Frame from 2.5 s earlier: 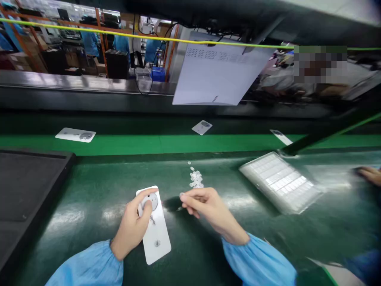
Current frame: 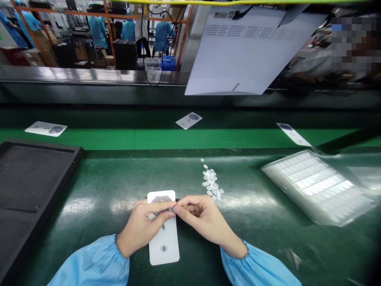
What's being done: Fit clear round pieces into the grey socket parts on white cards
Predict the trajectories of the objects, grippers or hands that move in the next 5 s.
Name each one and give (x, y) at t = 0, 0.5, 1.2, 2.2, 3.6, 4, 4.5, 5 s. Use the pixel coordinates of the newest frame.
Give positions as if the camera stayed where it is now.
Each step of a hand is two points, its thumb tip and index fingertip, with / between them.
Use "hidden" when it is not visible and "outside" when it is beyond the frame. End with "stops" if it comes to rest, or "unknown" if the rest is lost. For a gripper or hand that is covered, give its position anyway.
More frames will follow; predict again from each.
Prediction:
white card with grey round socket: (163, 227) (163, 228) (161, 228) (149, 210) (66, 134) stops
white card with grey round socket: (189, 121) (189, 121) (189, 121) (189, 121) (153, 125) (155, 176) (162, 176) (160, 212)
small blue film tab: hidden hidden hidden hidden hidden (170, 185) (181, 169) (163, 191)
left hand: (174, 212)/(178, 203) (173, 215)/(173, 194) (172, 217)/(168, 183) (151, 183)/(142, 169) (141, 173)/(141, 165) (150, 176)/(149, 170) (162, 188)/(157, 179) (169, 194)/(163, 195)
right hand: (171, 214)/(171, 214) (170, 211)/(172, 216) (170, 209)/(174, 217) (165, 216)/(169, 223) (150, 127)/(146, 123) (148, 165)/(147, 165) (175, 178)/(172, 179) (165, 199)/(161, 203)

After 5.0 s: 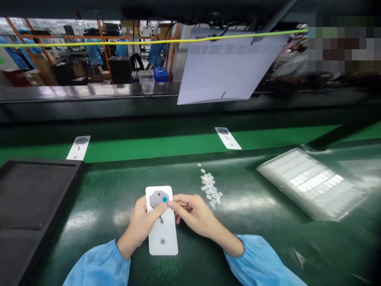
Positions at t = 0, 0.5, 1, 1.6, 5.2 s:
white card with grey round socket: (161, 220) (159, 223) (160, 224) (164, 227) (161, 234)
left hand: (170, 202)/(165, 204) (164, 202)/(156, 192) (162, 206)/(160, 194) (159, 201)/(163, 194) (177, 217)/(176, 209)
right hand: (166, 207)/(163, 211) (177, 201)/(171, 198) (172, 207)/(165, 202) (170, 205)/(164, 200) unknown

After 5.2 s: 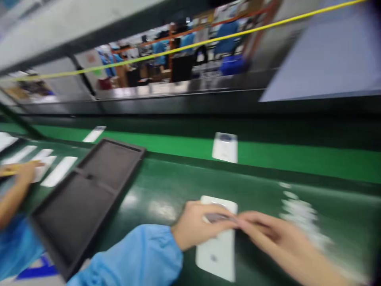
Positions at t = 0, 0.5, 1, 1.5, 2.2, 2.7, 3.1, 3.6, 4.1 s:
white card with grey round socket: (217, 238) (224, 231) (230, 232) (233, 230) (232, 230) (236, 230) (228, 225) (202, 193) (203, 126)
small clear round piece: hidden (235, 219) (234, 216) (229, 217) (228, 217) (227, 217) hidden hidden hidden
left hand: (243, 231)/(243, 221) (235, 224)/(240, 221) (229, 221)/(222, 193) (232, 224)/(215, 183) (232, 224)/(213, 180) (228, 221)/(204, 179) (225, 201)/(195, 174) (191, 174)/(172, 161) (176, 159)/(173, 146)

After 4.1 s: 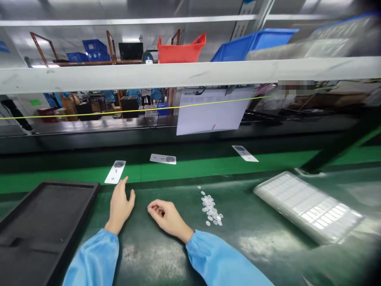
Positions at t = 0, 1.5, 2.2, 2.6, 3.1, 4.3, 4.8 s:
white card with grey round socket: (115, 172) (154, 223) (152, 225) (152, 226) (154, 225) (158, 234) (160, 232)
small blue film tab: hidden (150, 205) (152, 208) (151, 208) hidden (163, 213) hidden
left hand: (131, 189)/(127, 177) (155, 205)/(153, 205) (156, 208)/(155, 206) (154, 208)/(155, 208) (159, 206)/(158, 205) (160, 218)/(161, 222) (161, 214)/(164, 212)
right hand: (147, 208)/(148, 209) (157, 224)/(162, 237) (156, 227)/(161, 242) (156, 228)/(163, 241) (166, 211)/(165, 217) (166, 216)/(163, 216) (196, 211)/(194, 216)

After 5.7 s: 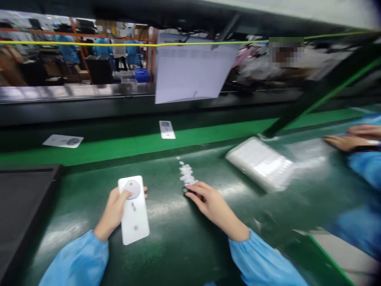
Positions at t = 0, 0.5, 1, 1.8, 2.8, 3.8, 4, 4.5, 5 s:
white card with grey round socket: (133, 209) (138, 210) (139, 212) (140, 214) (140, 215) (143, 218) (142, 218) (145, 218) (142, 210)
small clear round piece: hidden (179, 188) (152, 190) (150, 195) (151, 196) (147, 197) (147, 197) (147, 197) hidden
left hand: (139, 190)/(142, 185) (139, 194)/(128, 170) (140, 193)/(145, 182) (149, 196)/(153, 199) (153, 202)/(153, 197) (150, 204)/(138, 172) (149, 204)/(137, 173) (148, 201)/(133, 173) (143, 190)/(134, 173)
right hand: (191, 194)/(187, 192) (178, 190)/(180, 191) (154, 190)/(155, 191) (149, 198)/(151, 199) (149, 197)/(154, 202) (147, 196)/(152, 204) (147, 196)/(152, 204) (147, 198)/(157, 205) (146, 198)/(150, 200)

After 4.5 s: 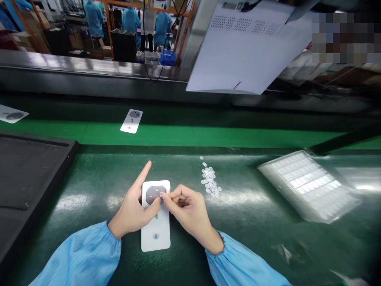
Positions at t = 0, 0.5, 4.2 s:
white card with grey round socket: (155, 215) (153, 206) (142, 107)
white card with grey round socket: (132, 121) (132, 121) (148, 206)
left hand: (162, 199)/(148, 163) (160, 186)/(148, 164) (144, 165)/(138, 160)
right hand: (162, 195)/(170, 204) (162, 196)/(164, 198) (137, 179)/(131, 172)

